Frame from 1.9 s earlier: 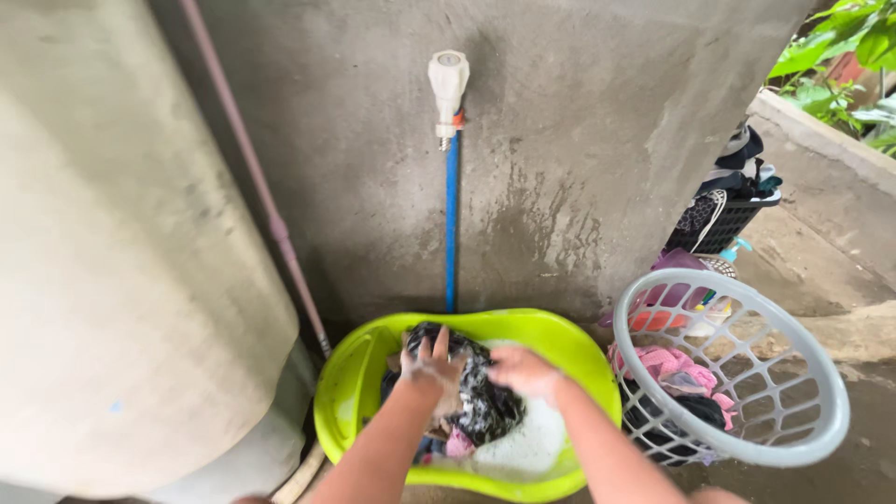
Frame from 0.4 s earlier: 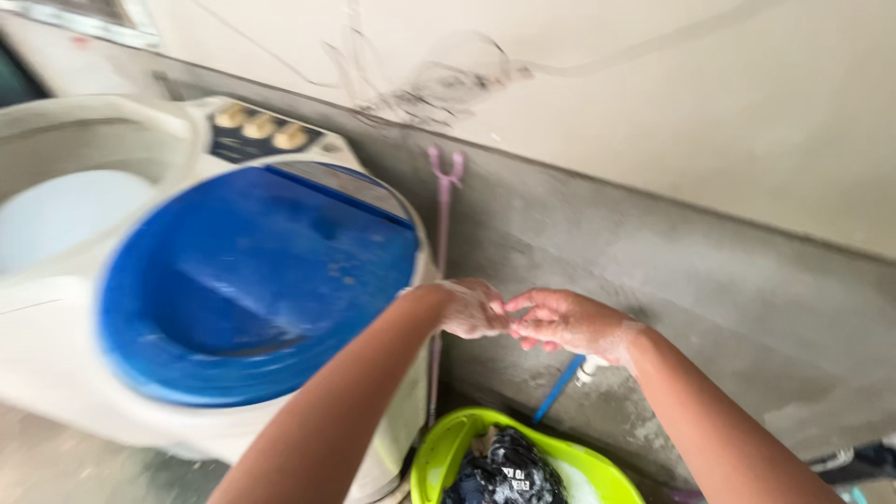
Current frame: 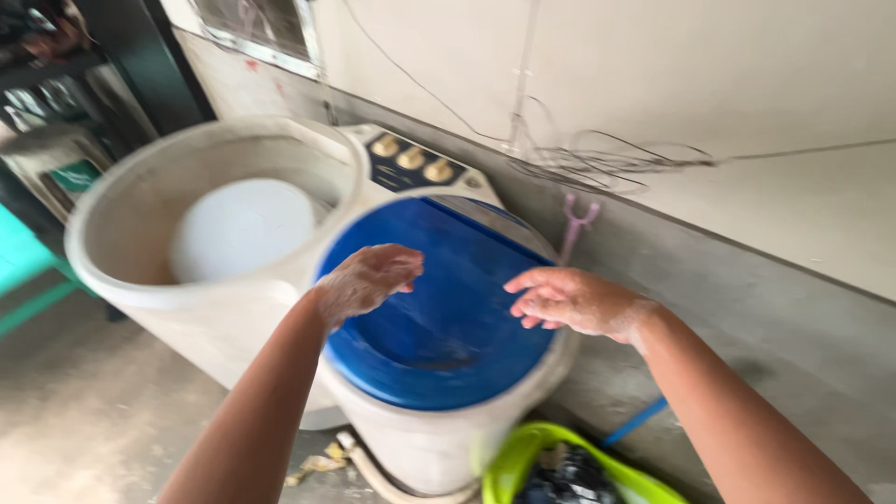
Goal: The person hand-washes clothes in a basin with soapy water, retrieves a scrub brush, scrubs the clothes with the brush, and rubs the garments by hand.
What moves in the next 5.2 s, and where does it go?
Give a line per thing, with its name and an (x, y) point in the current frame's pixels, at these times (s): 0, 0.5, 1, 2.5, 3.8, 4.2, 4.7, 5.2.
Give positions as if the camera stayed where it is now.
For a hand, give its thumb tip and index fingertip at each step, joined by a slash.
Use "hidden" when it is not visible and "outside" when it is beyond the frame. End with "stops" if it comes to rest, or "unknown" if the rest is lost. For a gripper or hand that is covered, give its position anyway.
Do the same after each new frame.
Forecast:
white plastic basin: (244, 232) (244, 232) (244, 232) (276, 255) (283, 197) (422, 266) (414, 265) (364, 236)
left hand: (419, 270)/(421, 264) (301, 250)/(311, 248) (279, 201)/(277, 205) (228, 191)/(215, 213) (192, 133)/(229, 132) (347, 190)/(363, 179) (373, 305)/(385, 285) (367, 335)/(395, 326)
right hand: (531, 309)/(513, 295) (457, 252)/(449, 253) (348, 199)/(347, 200) (357, 266)/(337, 270) (422, 249)/(448, 228) (590, 364)/(639, 355) (380, 231)/(422, 212) (300, 203)/(359, 198)

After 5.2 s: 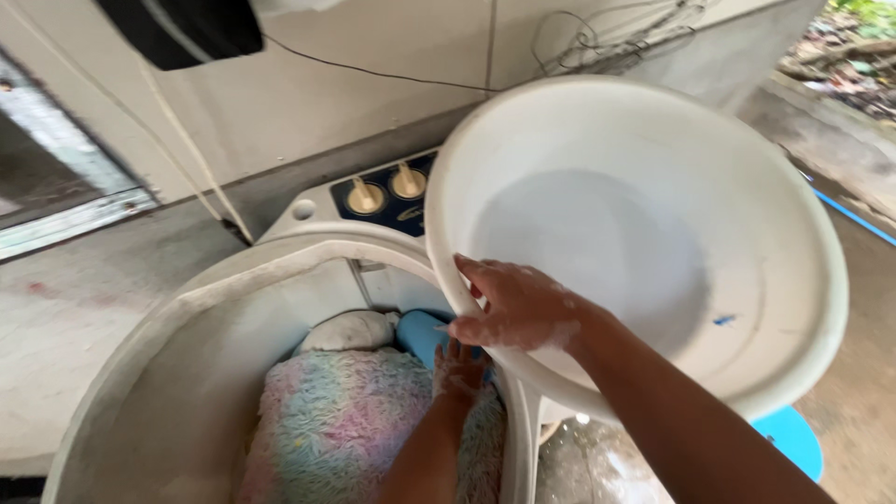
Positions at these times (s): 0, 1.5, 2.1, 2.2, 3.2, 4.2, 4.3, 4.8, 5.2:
white plastic basin: (630, 252) outside outside outside outside outside outside (784, 15) (793, 17)
light blue plastic bottle: (431, 339) outside outside outside outside (874, 66) (870, 57) (810, 60) (800, 66)
left hand: (482, 376)/(485, 342) outside outside outside (850, 106)/(838, 95) (809, 80)/(797, 75) (804, 72)/(791, 69) (762, 70)/(749, 69) (757, 73)/(744, 73)
right hand: (453, 333)/(458, 260) outside outside outside outside (843, 19)/(840, 15) (801, 39)/(793, 37) (706, 132)/(697, 129) (715, 142)/(705, 135)

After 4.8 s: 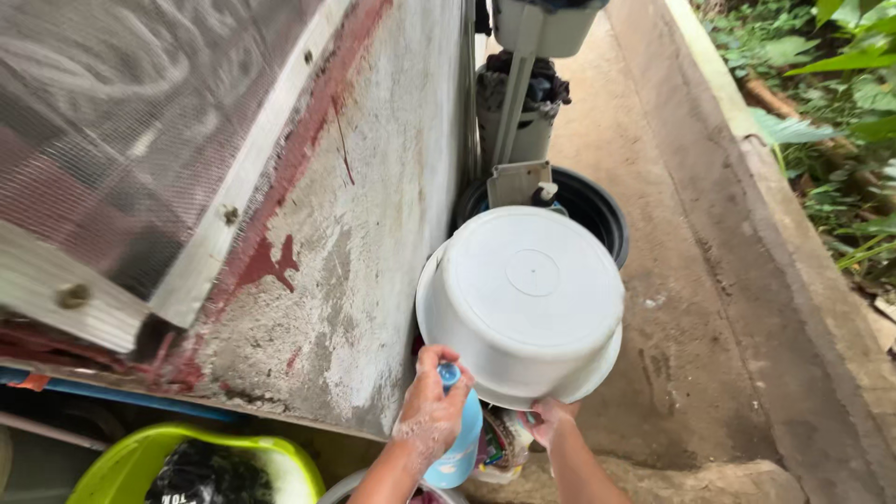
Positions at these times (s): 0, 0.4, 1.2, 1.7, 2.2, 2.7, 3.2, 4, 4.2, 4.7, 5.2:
white plastic basin: (524, 301) (599, 327) stops
light blue plastic bottle: (455, 434) (457, 427) outside outside outside outside outside outside outside stops
grey laundry basket with clothes: (392, 491) (392, 491) (392, 491) (392, 491) outside outside outside stops
purple plastic water dipper: hidden hidden hidden hidden (479, 433) (479, 433) (479, 433) (475, 433) (485, 447) (454, 465) (440, 457)
left hand: (466, 376)/(451, 357) (463, 375)/(448, 357) (468, 487)/(458, 437) outside/(444, 466) outside/(352, 485) outside/(350, 481) outside (419, 462)/(409, 427) (425, 466)/(420, 442) (408, 455)/(409, 446) (407, 451)/(402, 437)
right hand: (533, 404)/(542, 387) (525, 430)/(543, 406) outside/(465, 450) outside/(467, 475) outside outside outside outside outside (449, 455)/(465, 436) (452, 465)/(463, 454)

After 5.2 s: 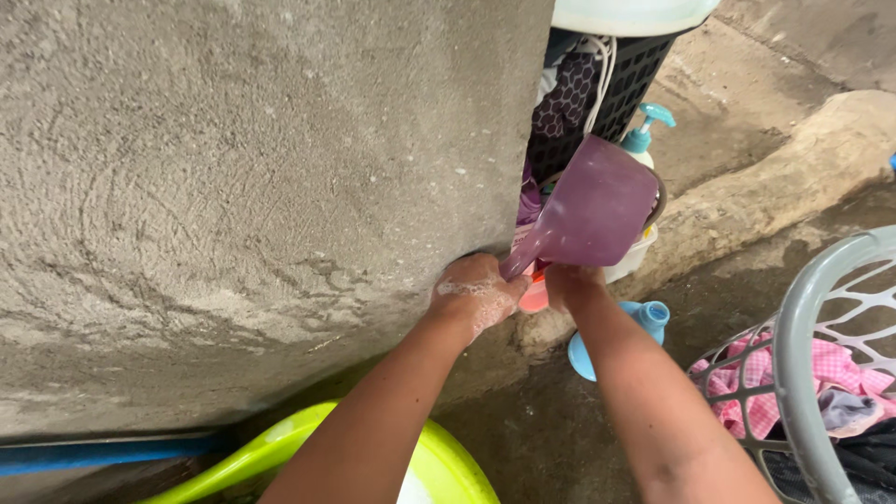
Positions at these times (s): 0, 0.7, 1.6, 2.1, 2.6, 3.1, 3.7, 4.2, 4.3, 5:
grey laundry basket with clothes: (815, 385) (815, 385) (815, 385) (815, 385) (815, 385) (815, 385) (782, 364) (716, 363) stops
purple plastic water dipper: (594, 207) (606, 170) (556, 227) (558, 214) stops
orange scrub brush: (535, 293) (552, 255) (613, 355) (617, 342) (549, 334) (389, 453) outside outside outside outside
left hand: (527, 280)/(497, 286) (536, 273)/(522, 269) (523, 312)/(504, 288) (534, 340)/(528, 297) (503, 308)/(507, 294) (401, 399)/(366, 365) outside outside outside outside
right hand: (562, 290)/(559, 274) (565, 229)/(578, 210) (642, 340)/(634, 313) (655, 328)/(650, 309) (578, 329)/(560, 299) (643, 351)/(666, 318) (621, 409)/(625, 372) (476, 470)/(470, 431) outside/(387, 496) outside

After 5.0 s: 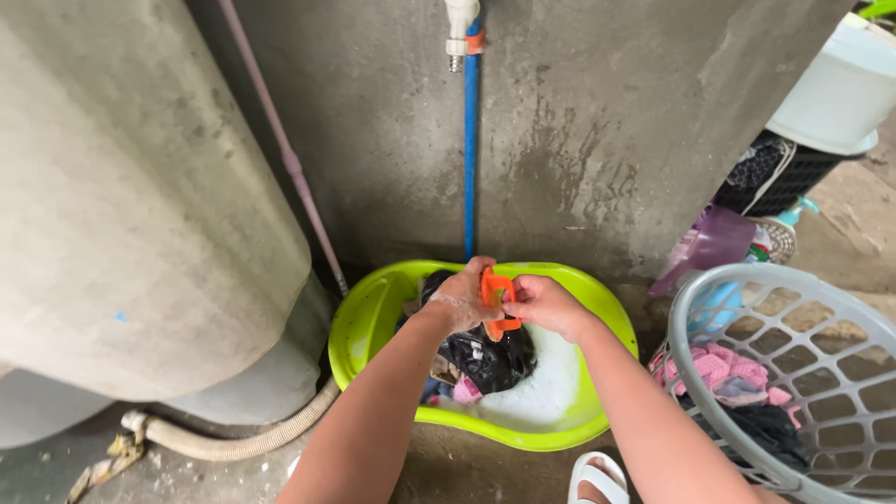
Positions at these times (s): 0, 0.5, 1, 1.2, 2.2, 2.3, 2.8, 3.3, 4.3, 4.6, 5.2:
black T-shirt with white lettering: (483, 347) (483, 347) (483, 347) (483, 347) (471, 348) (471, 350) (473, 344) (465, 347) (467, 328) (459, 347) (461, 341)
orange scrub brush: (497, 304) (511, 309) (517, 318) (515, 318) (543, 352) (535, 346) (530, 337) (529, 364) (457, 327) (518, 340) (450, 339)
left hand: (502, 319)/(491, 263) (474, 326)/(469, 287) (329, 453)/(331, 445) (328, 465)/(325, 459) (457, 331)/(441, 310) (465, 335)/(441, 308) (469, 307)/(455, 305) (488, 354)/(468, 382) (437, 320)/(437, 332) (403, 315)/(416, 318) (408, 311)/(428, 320)
right hand: (508, 307)/(505, 301) (514, 314)/(516, 311) (520, 319)/(523, 320) (513, 319)/(515, 318) (529, 352)/(535, 340) (527, 356)/(529, 344) (547, 371)/(548, 378) (524, 372)/(539, 361) (455, 337)/(463, 331) (499, 335)/(509, 330) (446, 343)/(456, 336)

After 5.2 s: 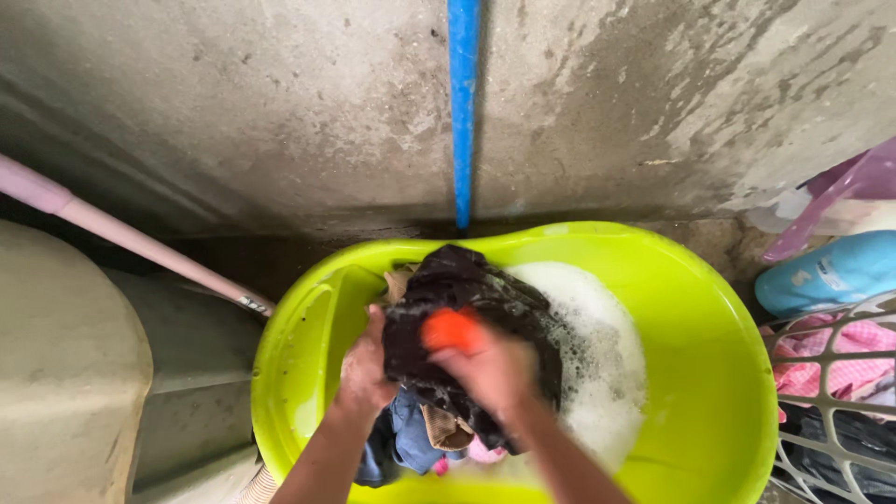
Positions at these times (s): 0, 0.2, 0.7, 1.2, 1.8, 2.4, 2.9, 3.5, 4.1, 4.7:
orange scrub brush: (454, 333) (576, 343) (439, 347) (442, 350) (594, 334) (484, 319) (598, 337) (542, 304) (599, 313) (426, 345)
left hand: (379, 302)/(414, 305) (374, 315)/(392, 319) (386, 322)/(412, 318) (381, 317)/(410, 318) (422, 345)/(423, 333) (385, 313)/(399, 312) (412, 321)/(415, 327) (368, 317)/(385, 313) (387, 329)/(404, 334) (385, 325)/(414, 319)
right hand: (451, 349)/(462, 328) (556, 337)/(569, 336) (442, 361)/(458, 335) (431, 364)/(448, 346) (578, 343)/(582, 335) (476, 333)/(487, 314) (562, 335)/(564, 336) (510, 318)/(511, 317) (568, 327)/(571, 333) (435, 346)/(436, 328)

